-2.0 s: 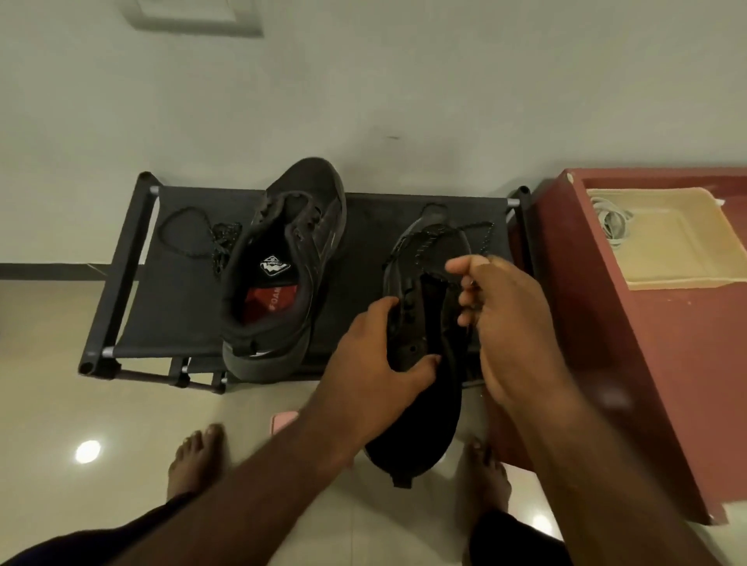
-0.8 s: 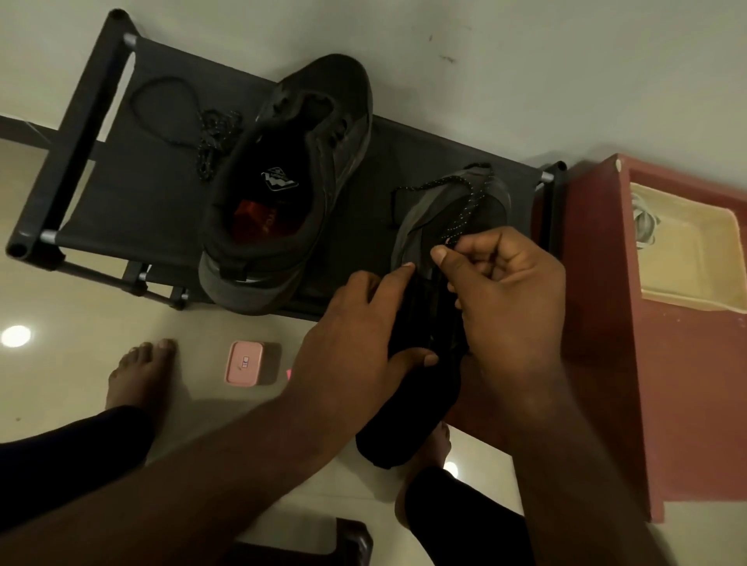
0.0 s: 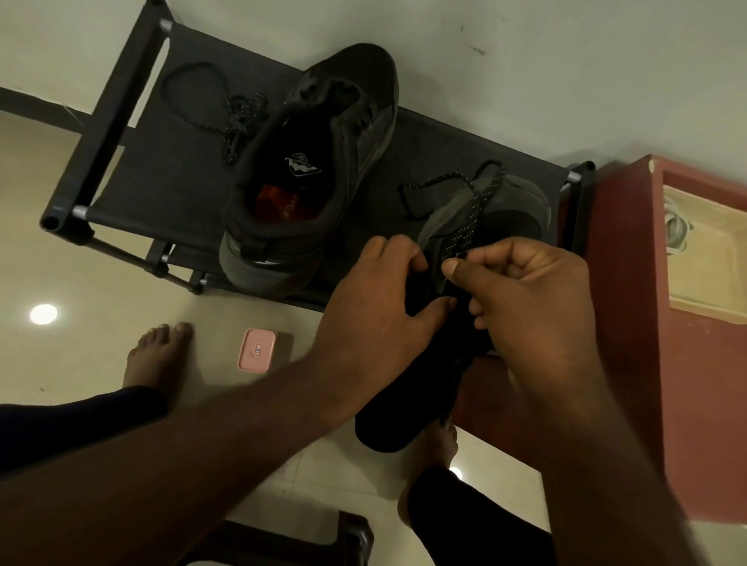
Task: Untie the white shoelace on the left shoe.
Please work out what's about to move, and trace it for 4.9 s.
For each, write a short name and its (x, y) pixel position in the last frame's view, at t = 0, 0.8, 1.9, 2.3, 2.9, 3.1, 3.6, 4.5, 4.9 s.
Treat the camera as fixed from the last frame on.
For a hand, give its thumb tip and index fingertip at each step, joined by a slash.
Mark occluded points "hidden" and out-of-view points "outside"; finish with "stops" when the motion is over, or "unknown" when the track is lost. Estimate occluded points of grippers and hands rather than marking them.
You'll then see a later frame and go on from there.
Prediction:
black sneaker: (458, 313) (453, 318) (438, 316) (436, 321) (434, 318) (423, 324) (432, 319) stops
black speckled shoelace: (472, 212) (461, 212) (453, 201) (444, 204) (448, 197) (450, 191) (424, 244) (418, 296) (437, 247)
left hand: (455, 301)/(427, 268) (445, 292)/(427, 278) (425, 252)/(417, 276) (461, 260)/(431, 280) (437, 259)/(437, 278) (408, 212)/(421, 223) (401, 297)/(399, 318) (389, 396)/(343, 416) (415, 280)/(396, 275)
right hand: (451, 256)/(459, 263) (451, 250)/(439, 265) (449, 250)/(446, 239) (459, 264)/(445, 227) (453, 251)/(448, 220) (432, 255)/(436, 230) (445, 259)/(447, 216) (445, 254)/(455, 213) (447, 256)/(461, 212)

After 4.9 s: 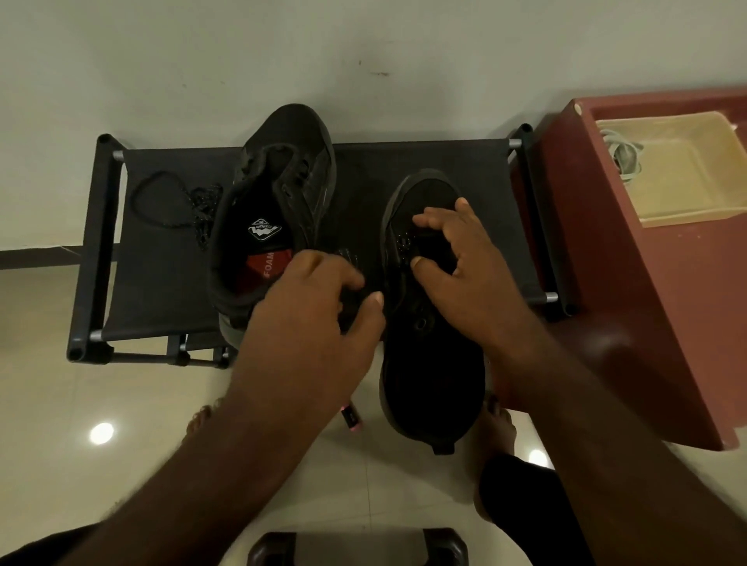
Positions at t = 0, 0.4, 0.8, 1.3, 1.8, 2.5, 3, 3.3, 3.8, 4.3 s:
black speckled shoelace: (394, 259) (402, 247) (378, 291) (398, 243) (398, 255) (394, 243) (395, 252) (397, 250) (399, 251) (397, 239)
left hand: (385, 295)/(370, 295) (400, 261)/(394, 265) (372, 261)/(386, 280) (404, 251)/(390, 244) (379, 254)/(398, 272) (390, 258)/(404, 247) (386, 262)/(400, 267) (389, 250)/(394, 260) (385, 257)/(397, 280) (400, 240)/(397, 245)
right hand: (416, 259)/(415, 217) (417, 262)/(414, 218) (413, 251)/(407, 222) (413, 249)/(404, 227) (414, 247)/(402, 225) (405, 244)/(400, 222) (414, 236)/(402, 232) (417, 232)/(408, 236) (411, 232)/(402, 238) (408, 233)/(398, 233)

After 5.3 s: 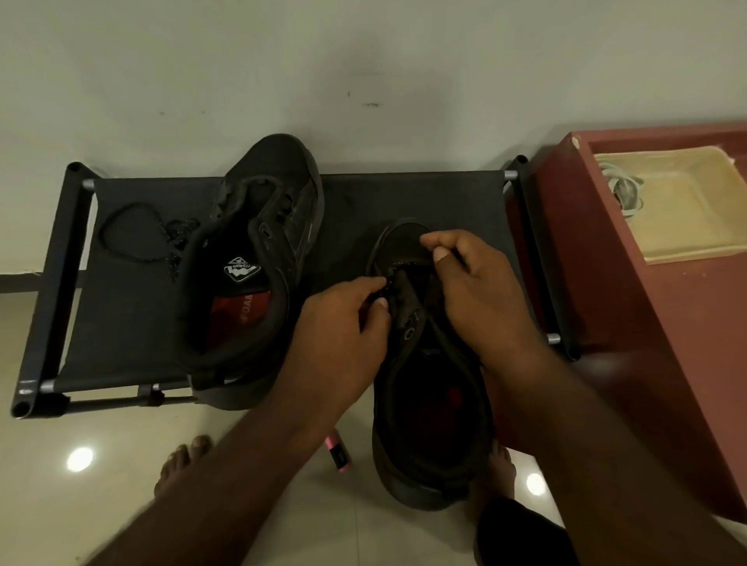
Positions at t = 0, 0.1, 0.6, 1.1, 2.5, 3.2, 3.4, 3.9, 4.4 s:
black sneaker: (425, 357) (425, 357) (426, 357) (424, 351) (422, 341) (427, 345) stops
black speckled shoelace: (403, 268) (406, 267) (416, 266) (411, 260) (401, 254) (426, 265) (417, 274) (402, 239) (404, 252)
left hand: (383, 290)/(394, 271) (387, 284)/(385, 267) (378, 292)/(389, 265) (369, 288)/(383, 271) (360, 258)/(374, 271) (414, 281)/(417, 228) (419, 280)/(433, 269) (401, 247)/(374, 220) (387, 237)/(410, 249)
right hand: (441, 247)/(420, 238) (473, 240)/(456, 235) (448, 273)/(455, 295) (458, 265)/(450, 281) (439, 262)/(435, 278) (446, 276)/(423, 280) (433, 281)/(413, 281) (429, 271)/(432, 268) (424, 265)/(418, 263)

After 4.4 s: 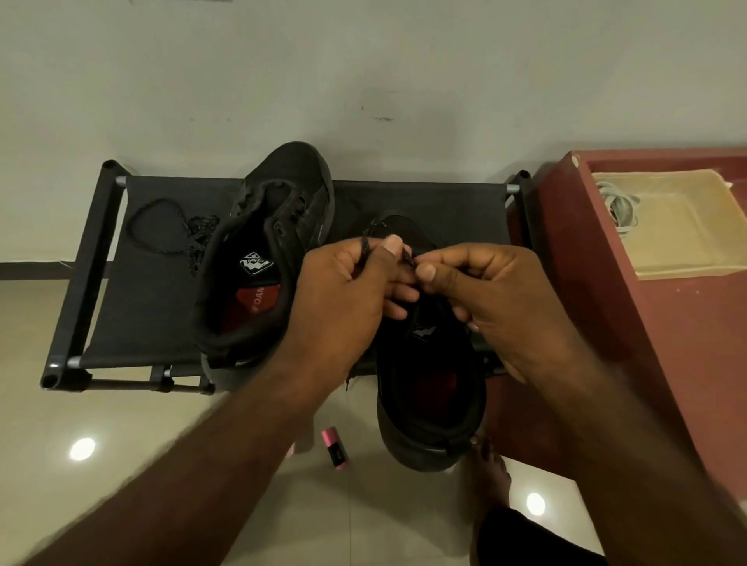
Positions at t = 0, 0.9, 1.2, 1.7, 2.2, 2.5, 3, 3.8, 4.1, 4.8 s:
black sneaker: (426, 343) (426, 343) (426, 343) (425, 344) (409, 367) (403, 364) (397, 362) (399, 372) (401, 368) (384, 384)
black speckled shoelace: (406, 253) (406, 247) (424, 243) (415, 254) (415, 233) (416, 248) (373, 267) (364, 274) (358, 278) (357, 292)
left hand: (391, 239)/(412, 251) (365, 229)/(370, 202) (372, 238)/(315, 166) (417, 327)/(401, 265) (404, 382)/(388, 302) (408, 396)/(381, 311) (404, 400)/(386, 328) (419, 399)/(397, 306) (414, 403)/(389, 316) (421, 421)/(376, 327)
right hand: (424, 267)/(418, 264) (453, 251)/(455, 271) (477, 253)/(465, 253) (482, 242)/(471, 248) (443, 265)/(432, 258) (402, 283)/(405, 287) (379, 284)/(376, 288) (377, 294)/(375, 300) (374, 306)/(375, 309) (363, 336)/(384, 336)

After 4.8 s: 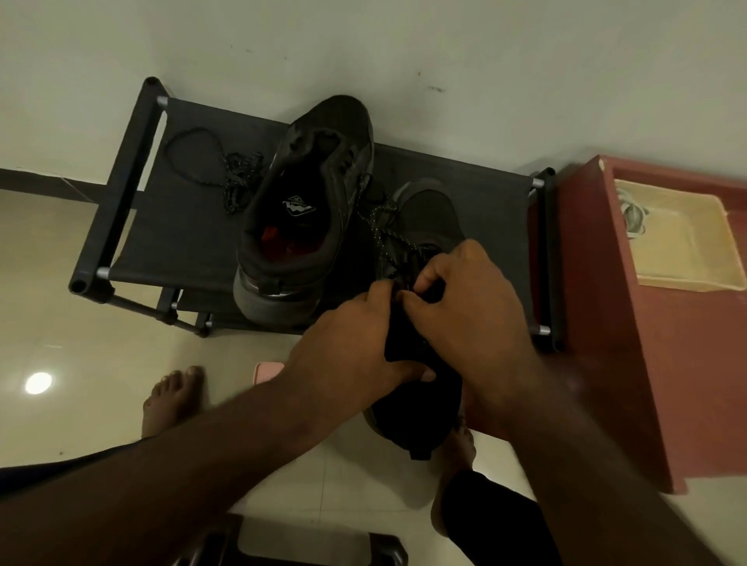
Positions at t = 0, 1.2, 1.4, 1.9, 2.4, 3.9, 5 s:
black sneaker: (411, 331) (414, 320) (409, 319) (422, 313) (412, 318) (418, 310) (422, 310)
black speckled shoelace: (394, 247) (402, 240) (405, 241) (423, 247) (407, 248) (426, 313) (409, 250)
left hand: (438, 369)/(405, 284) (441, 349)/(404, 268) (439, 350)/(404, 256) (440, 343)/(399, 249) (441, 347)/(409, 260) (435, 328)/(406, 248) (375, 275)/(384, 239)
right hand: (394, 288)/(413, 291) (403, 276)/(407, 282) (412, 270)/(411, 280) (465, 205)/(459, 221) (412, 271)/(418, 287) (425, 269)/(436, 243) (439, 257)/(433, 252)

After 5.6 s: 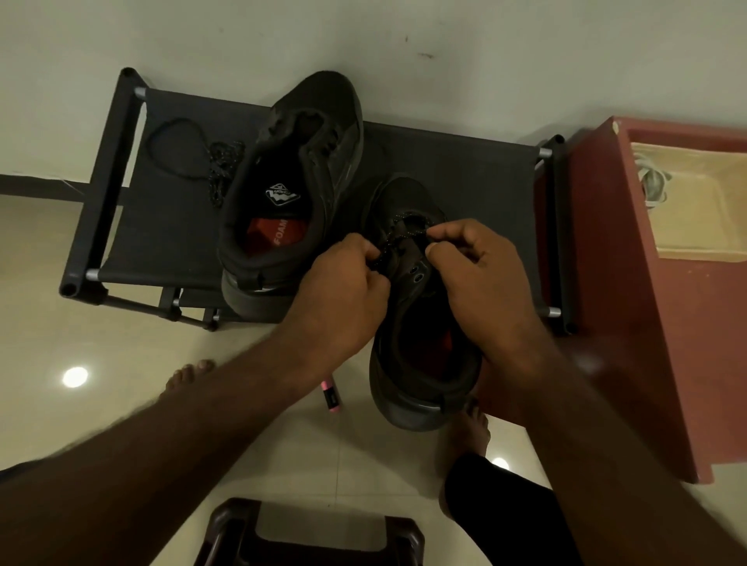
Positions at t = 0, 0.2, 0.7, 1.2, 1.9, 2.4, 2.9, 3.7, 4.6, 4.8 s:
black sneaker: (418, 301) (417, 301) (418, 300) (415, 292) (402, 286) (402, 286) (402, 286) (437, 285) (445, 266) (453, 278)
black speckled shoelace: (404, 237) (403, 236) (404, 235) (390, 217) (388, 211) (407, 192) (426, 218) (452, 194) (451, 180) (459, 181)
left hand: (376, 265)/(380, 248) (381, 243)/(383, 258) (382, 236)/(386, 248) (345, 196)/(360, 181) (320, 163)/(318, 120) (318, 149)/(332, 131) (418, 253)/(439, 230) (420, 213)/(408, 185) (440, 264)/(420, 236) (437, 299)/(421, 263)
right hand: (432, 243)/(423, 230) (430, 243)/(423, 230) (430, 246)/(425, 230) (458, 227)/(444, 216) (466, 165)/(453, 182) (482, 209)/(463, 176) (441, 224)/(448, 171) (515, 221)/(495, 211) (452, 211)/(448, 224) (463, 221)/(460, 241)

